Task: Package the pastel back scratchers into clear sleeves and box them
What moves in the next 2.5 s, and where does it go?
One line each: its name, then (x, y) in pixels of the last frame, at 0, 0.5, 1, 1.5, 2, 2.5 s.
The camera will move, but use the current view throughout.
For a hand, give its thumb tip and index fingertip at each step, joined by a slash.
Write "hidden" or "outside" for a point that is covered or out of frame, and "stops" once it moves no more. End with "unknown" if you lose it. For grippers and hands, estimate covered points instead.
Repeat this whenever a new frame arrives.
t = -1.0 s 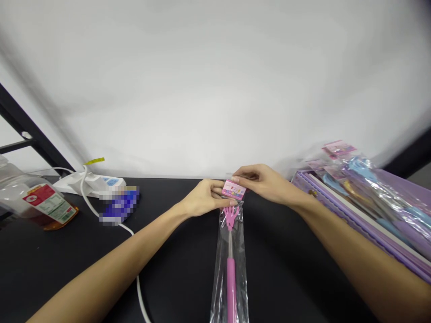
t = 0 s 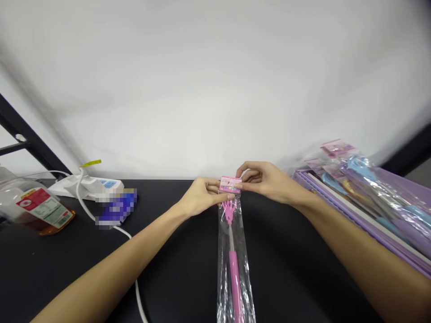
pink back scratcher in clear sleeve: (233, 254) (254, 220) (381, 167) outside outside outside
left hand: (236, 198)/(236, 190) (219, 171)/(214, 165) (289, 201)/(282, 200) (393, 219)/(371, 210) (371, 207)/(360, 208) (253, 203)/(253, 205)
right hand: (238, 186)/(239, 180) (232, 198)/(240, 193) (354, 155)/(354, 147) (410, 203)/(408, 198) (429, 198)/(421, 197) (295, 193)/(297, 200)

